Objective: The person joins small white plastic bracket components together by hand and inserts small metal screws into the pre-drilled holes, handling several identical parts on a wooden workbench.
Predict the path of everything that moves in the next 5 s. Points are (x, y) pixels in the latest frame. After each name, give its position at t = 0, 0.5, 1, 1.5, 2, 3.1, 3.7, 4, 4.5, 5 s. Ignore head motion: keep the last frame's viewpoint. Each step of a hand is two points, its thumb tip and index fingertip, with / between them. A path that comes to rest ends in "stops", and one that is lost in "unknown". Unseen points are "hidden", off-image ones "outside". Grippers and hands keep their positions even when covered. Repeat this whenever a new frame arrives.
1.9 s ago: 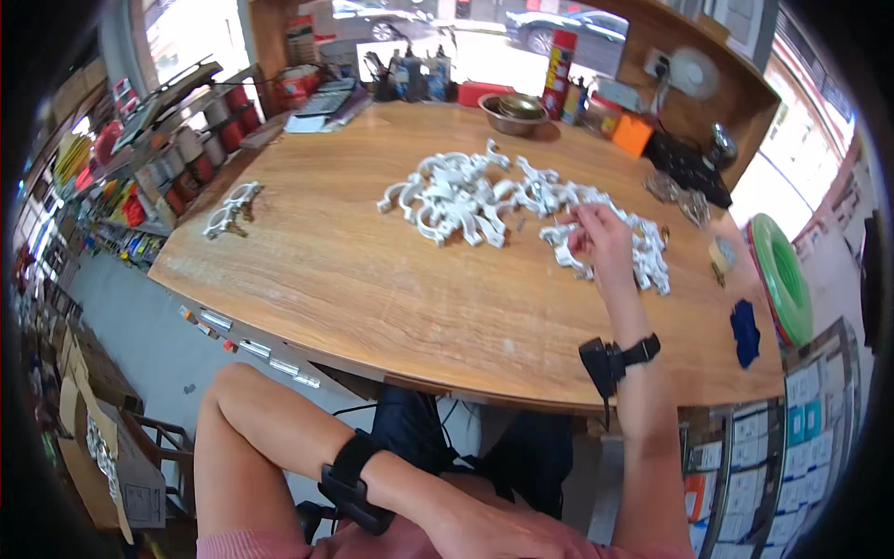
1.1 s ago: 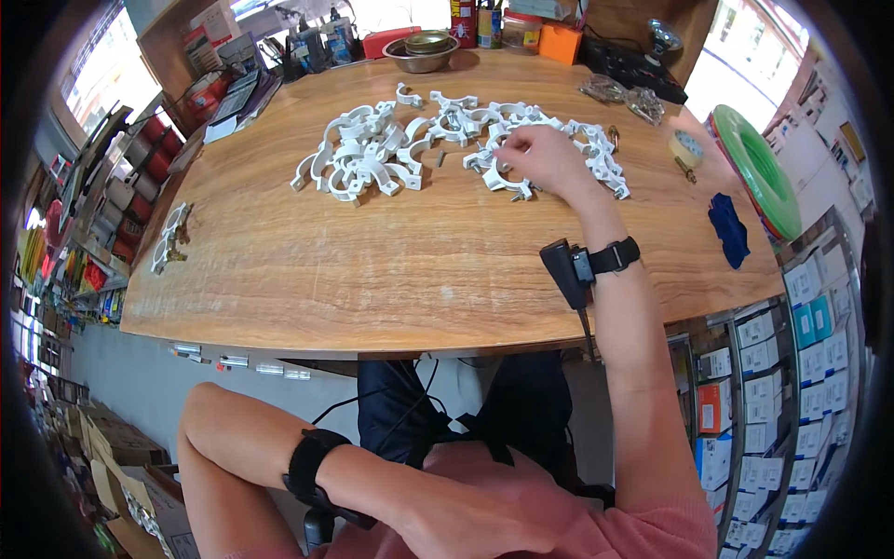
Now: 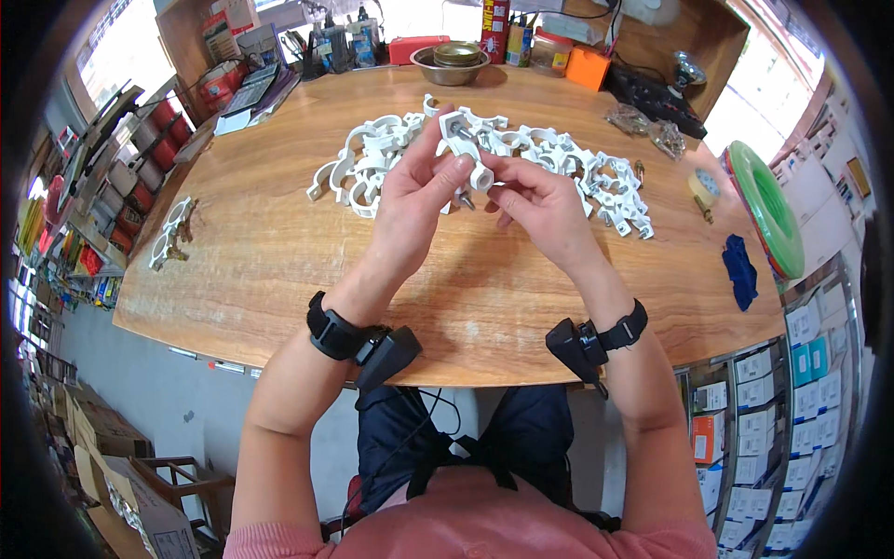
white plastic pipe clamp: (464, 148) (502, 189) (483, 187) (484, 193) (478, 194) (473, 193) (474, 193) (475, 194) (476, 194) (483, 198)
left hand: (465, 159)/(453, 113) (504, 204)/(494, 150) (490, 194)/(476, 160) (492, 202)/(480, 165) (484, 194)/(470, 173) (478, 195)/(464, 173) (480, 195)/(466, 172) (481, 195)/(469, 173) (480, 194)/(468, 174) (488, 201)/(475, 174)
right hand: (491, 189)/(480, 181) (511, 178)/(502, 179) (514, 174)/(501, 169) (500, 175)/(493, 178) (500, 176)/(490, 179) (513, 164)/(499, 164) (508, 170)/(494, 173) (511, 166)/(494, 172) (523, 158)/(504, 158) (507, 167)/(494, 180)

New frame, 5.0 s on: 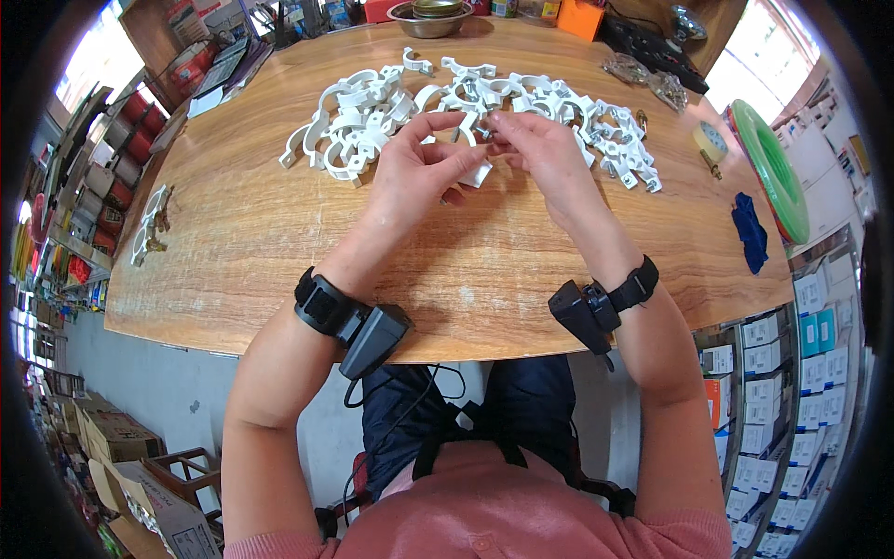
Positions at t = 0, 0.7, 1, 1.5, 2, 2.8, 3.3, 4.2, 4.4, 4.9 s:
white plastic pipe clamp: (472, 148) (471, 148) (468, 148) (467, 149) (468, 151) (468, 151) (464, 148) (436, 159) stops
left hand: (477, 151)/(462, 123) (475, 152)/(460, 125) (473, 151)/(458, 124) (473, 151)/(458, 123) (476, 154)/(459, 126) (476, 154)/(461, 126) (472, 152)/(453, 125) (439, 119)/(452, 126) stops
right hand: (498, 112)/(484, 128) (493, 116)/(479, 131) (491, 118)/(477, 134) (492, 122)/(474, 147) (479, 135)/(477, 134) (480, 137)/(482, 130) (479, 135)/(474, 140) (492, 185)/(484, 170) (490, 198)/(478, 190) (493, 148)/(489, 140)

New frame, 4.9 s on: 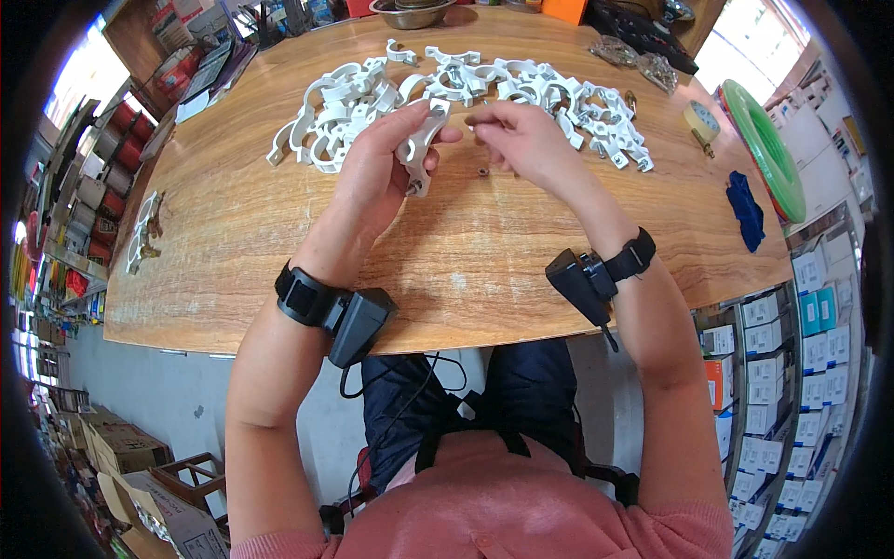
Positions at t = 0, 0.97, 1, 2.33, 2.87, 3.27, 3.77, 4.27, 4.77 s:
white plastic pipe clamp: (423, 144) (438, 146) (438, 146) (468, 109) (474, 118) (469, 117) (472, 126) (475, 125) (457, 122)
small metal screw: hidden hidden hidden hidden hidden (484, 99) (479, 102) (474, 106) (469, 109)
left hand: (418, 106)/(438, 112) (440, 116)/(455, 111) (442, 118)/(457, 113) (447, 114)/(437, 75) (474, 147)/(467, 83) (465, 137)/(459, 85) (468, 142)/(462, 95) (484, 158)/(463, 97) (472, 151)/(446, 97)
right hand: (479, 133)/(475, 126) (473, 105)/(460, 126) (473, 105)/(461, 126) (493, 101)/(488, 79) (485, 105)/(493, 82) (493, 86)/(478, 97) (482, 111)/(488, 103) (489, 88)/(482, 93) (494, 85)/(478, 96)

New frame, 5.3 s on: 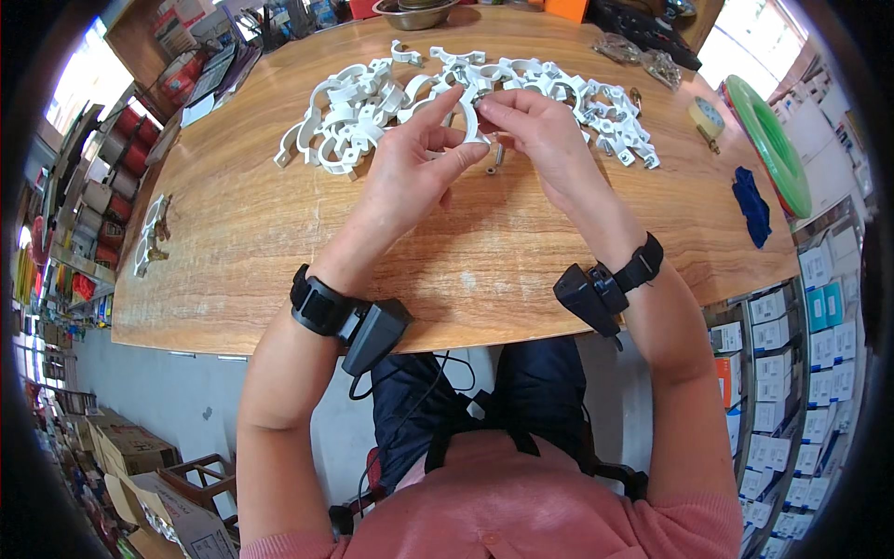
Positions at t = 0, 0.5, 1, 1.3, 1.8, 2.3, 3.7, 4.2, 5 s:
white plastic pipe clamp: (471, 117) (467, 118) (463, 118) (463, 119) (438, 101) (436, 104) (438, 104) (456, 114) (463, 120)
left hand: (482, 150)/(454, 95) (478, 151)/(451, 97) (476, 149)/(447, 97) (477, 149)/(448, 96) (434, 142)/(417, 92) (434, 143)/(419, 91) (439, 142)/(420, 92) (457, 149)/(441, 93) (473, 152)/(450, 97)
right hand: (485, 102)/(473, 106) (501, 94)/(487, 88) (505, 91)/(489, 92) (509, 92)/(491, 97) (459, 106)/(450, 127) (452, 107)/(452, 116) (459, 105)/(457, 117) (490, 98)/(477, 107) (486, 99)/(466, 109)

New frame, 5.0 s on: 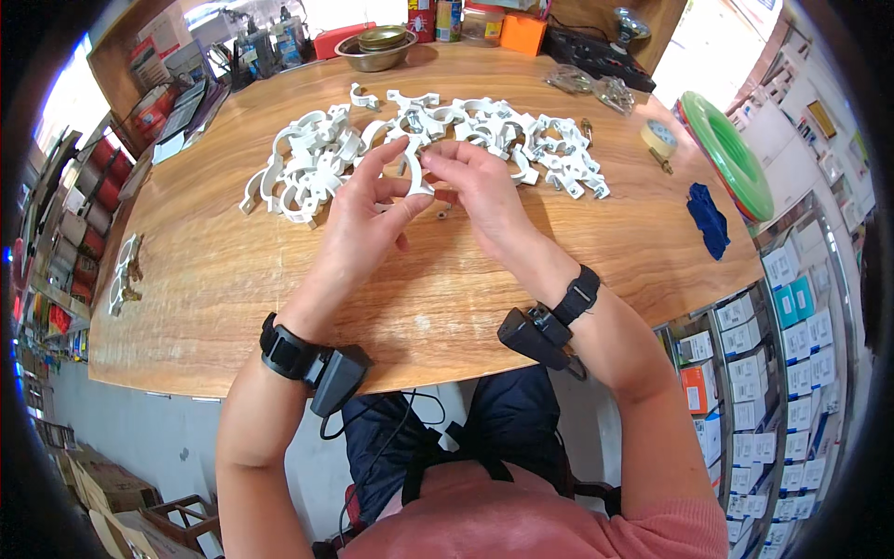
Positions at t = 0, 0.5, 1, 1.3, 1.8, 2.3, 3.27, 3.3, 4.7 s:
right hand: (436, 146)/(418, 156) (435, 151)/(420, 163) (434, 149)/(423, 162) (439, 150)/(425, 165) (434, 160)/(421, 169) (431, 161)/(424, 165) (433, 162)/(428, 159) (432, 164)/(429, 158) (421, 172)/(421, 167)

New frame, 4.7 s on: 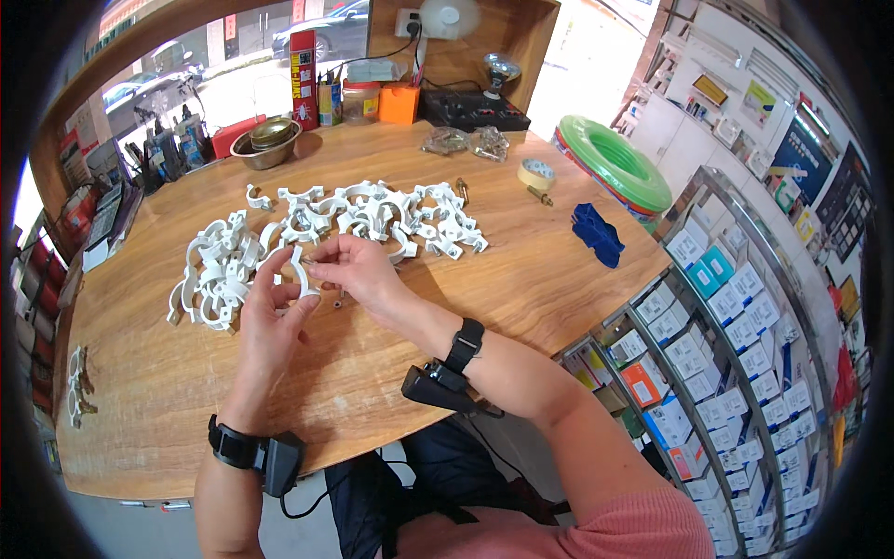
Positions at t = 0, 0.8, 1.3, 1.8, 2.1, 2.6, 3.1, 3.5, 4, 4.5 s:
white plastic pipe clamp: (300, 274) (283, 280) (307, 307) (295, 300) (298, 303) (288, 296) (260, 294) (246, 286) stops
small metal screw: (310, 260) (333, 258) hidden hidden hidden (308, 256) (347, 280) stops
left hand: (313, 300)/(287, 251) (269, 274)/(282, 257) (315, 287)/(321, 292) (281, 270)/(312, 283) (280, 268)/(311, 285) (276, 264)/(310, 288) (244, 249)/(268, 256) (223, 243)/(250, 242) (218, 244)/(241, 243) (213, 244)/(238, 241)
right hand: (312, 268)/(312, 263) (333, 271)/(330, 262) (306, 271)/(300, 268) (316, 267)/(303, 264) (317, 272)/(307, 264) (314, 265)/(304, 259) (362, 289)/(367, 282) outside unknown

